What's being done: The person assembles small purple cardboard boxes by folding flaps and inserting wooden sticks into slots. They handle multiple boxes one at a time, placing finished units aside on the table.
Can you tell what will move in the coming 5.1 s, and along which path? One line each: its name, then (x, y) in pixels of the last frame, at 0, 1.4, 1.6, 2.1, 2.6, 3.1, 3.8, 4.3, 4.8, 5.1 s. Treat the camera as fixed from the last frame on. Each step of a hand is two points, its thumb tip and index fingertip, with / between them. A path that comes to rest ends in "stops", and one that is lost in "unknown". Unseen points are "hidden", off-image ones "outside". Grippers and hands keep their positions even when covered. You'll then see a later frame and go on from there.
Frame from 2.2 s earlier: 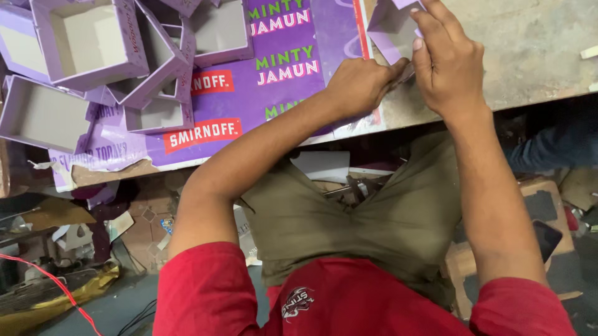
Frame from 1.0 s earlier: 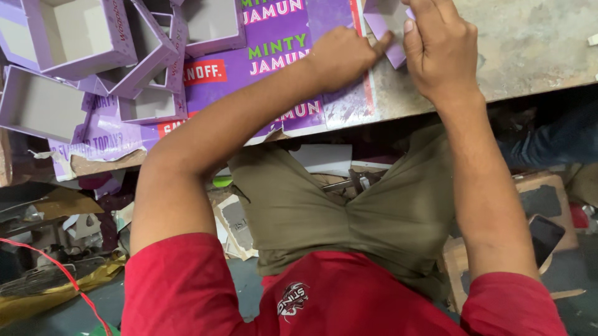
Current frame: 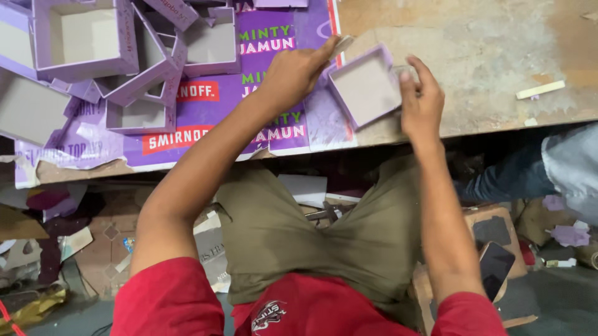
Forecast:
purple cardboard box: (367, 86) (361, 86) (361, 85) (361, 86) (361, 82) (363, 79) (361, 80) (359, 81) (358, 81) (331, 100)
flat wooden stick: (340, 45) (361, 122) (344, 103) (351, 116) (352, 113) (315, 59) (343, 99) (337, 89) (309, 66) (324, 82)
left hand: (326, 61)/(337, 30) (335, 138)/(362, 108) (331, 116)/(340, 91) (340, 124)/(353, 103) (344, 117)/(356, 98) (302, 73)/(312, 47) (328, 113)/(341, 90) (317, 104)/(330, 75) (302, 75)/(305, 51) (316, 66)/(315, 61)
right hand: (403, 74)/(410, 60) (343, 126)/(384, 109) (347, 123)/(385, 104) (348, 124)/(382, 108) (347, 121)/(382, 104) (351, 119)/(385, 105) (348, 120)/(384, 101) (346, 120)/(381, 104) (341, 115)/(346, 104) (348, 114)/(331, 104)

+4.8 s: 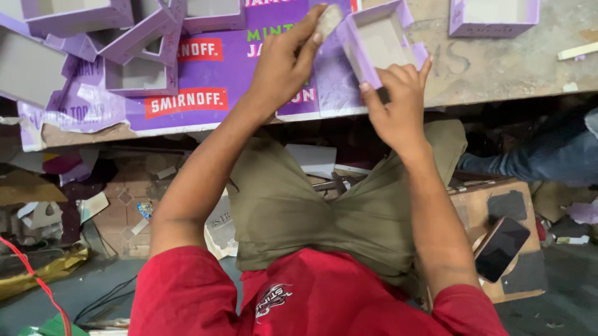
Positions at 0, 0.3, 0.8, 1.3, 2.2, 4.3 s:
purple cardboard box: (381, 42) (351, 63) (343, 41) (349, 69) (345, 37) hidden
flat wooden stick: (326, 22) (343, 41) (374, 74) (332, 54) (267, 21) (248, 78)
left hand: (318, 34)/(323, 3) (335, 22)/(334, 16) (363, 86)/(375, 53) (343, 37)/(337, 32) (264, 34)/(263, 25) (275, 52)/(279, 53)
right hand: (360, 82)/(366, 70) (370, 80)/(350, 69) (368, 83)/(354, 83) (367, 85)/(352, 76) (310, 87)/(322, 64) (140, 18)/(152, 3)

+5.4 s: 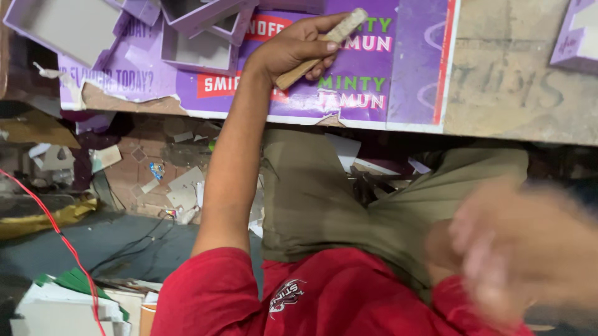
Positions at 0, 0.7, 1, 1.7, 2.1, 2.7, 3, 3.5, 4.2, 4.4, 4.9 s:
purple cardboard box: (577, 35) (504, 79) (505, 79) (461, 87) (497, 59) (483, 60) (483, 62) (480, 52) (474, 61) stops
left hand: (337, 50)/(354, 16) (338, 50)/(355, 18) (338, 52)/(355, 28) (335, 55)/(349, 28) (331, 46)/(343, 20) (384, 87)/(417, 54) (417, 65)/(443, 42) (431, 112)/(472, 83) (428, 78)/(461, 54) (421, 59)/(449, 35) (425, 81)/(460, 57)
right hand: (548, 240)/(528, 226) (541, 65)/(580, 41) (541, 73)/(548, 62) (515, 92)/(515, 82) (534, 84)/(546, 45) (514, 75)/(528, 43) (505, 74)/(522, 47) (505, 72)/(522, 41) stops

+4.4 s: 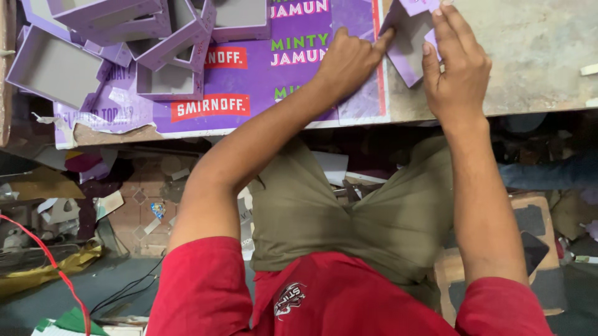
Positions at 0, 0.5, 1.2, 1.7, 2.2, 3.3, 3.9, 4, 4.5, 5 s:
flat wooden stick: hidden hidden (408, 80) hidden hidden hidden hidden hidden (400, 58) (404, 70)
left hand: (370, 52)/(390, 27) (379, 70)/(403, 43) (397, 89)/(413, 67) (375, 47)/(394, 27) (382, 82)/(410, 59) (360, 43)/(380, 9) (379, 75)/(398, 46) (386, 97)/(407, 73) (390, 71)/(400, 43) (394, 81)/(404, 56)
right hand: (428, 45)/(435, 17) (428, 45)/(437, 17) (425, 43)/(433, 15) (426, 42)/(433, 13) (425, 43)/(432, 16) (395, 88)/(448, 43) stops

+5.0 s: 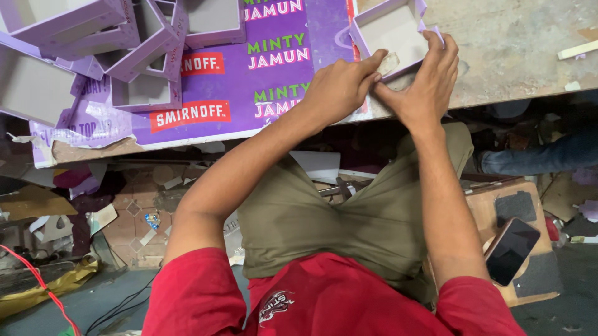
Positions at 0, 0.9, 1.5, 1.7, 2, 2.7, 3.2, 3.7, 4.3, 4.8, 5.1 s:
purple cardboard box: (392, 35) (394, 43) (375, 62) (375, 53) (404, 44) (356, 46) (354, 50) (359, 70) (358, 69) (359, 56) (346, 58)
flat wooden stick: (386, 63) (373, 39) (364, 22) (354, 25) (321, 48) (374, 79) (274, 94) (342, 5) (269, 66) (262, 35) (285, 37)
left hand: (376, 75)/(384, 49) (324, 24)/outside (353, 28)/(361, 13) (339, 37)/(345, 20) (316, 57)/(316, 44) (360, 84)/(371, 65) (359, 79)/(372, 58) (326, 5)/outside (351, 58)/(363, 35) (336, 15)/(339, 2) (336, 10)/outside
right hand: (377, 81)/(428, 36) (384, 88)/(424, 47) (379, 109)/(404, 57) (368, 105)/(404, 63) (384, 85)/(397, 82) (370, 87)/(357, 92) (367, 89)/(356, 88) (367, 94)/(357, 77) (365, 94)/(354, 81) (369, 83)/(358, 71) (348, 98)/(347, 89)

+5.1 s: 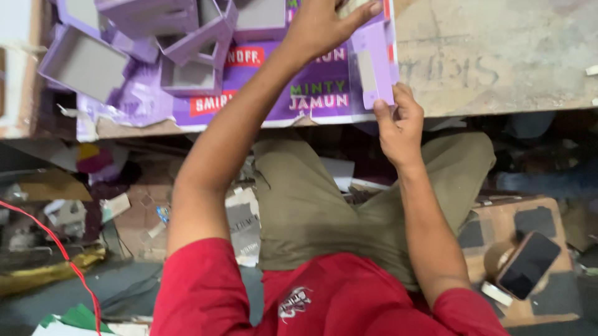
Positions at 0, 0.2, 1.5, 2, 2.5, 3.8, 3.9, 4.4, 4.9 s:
purple cardboard box: (374, 63) (376, 56) hidden hidden hidden outside stops
purple cardboard box: hidden hidden hidden hidden hidden (483, 26) (481, 21) (439, 58) (446, 12)
flat wooden stick: (318, 37) (338, 39) hidden (181, 20) (338, 38) (354, 13) (354, 15) outside outside
left hand: (371, 14)/outside (352, 65)/(362, 13) unknown
right hand: (375, 101)/(374, 93) (365, 106)/(369, 100) (352, 135)/(354, 129) (353, 136)/(356, 135) (485, 257)/(389, 299) (433, 51)/(457, 14) (448, 38)/(448, 2) (439, 21)/outside (496, 1)/outside

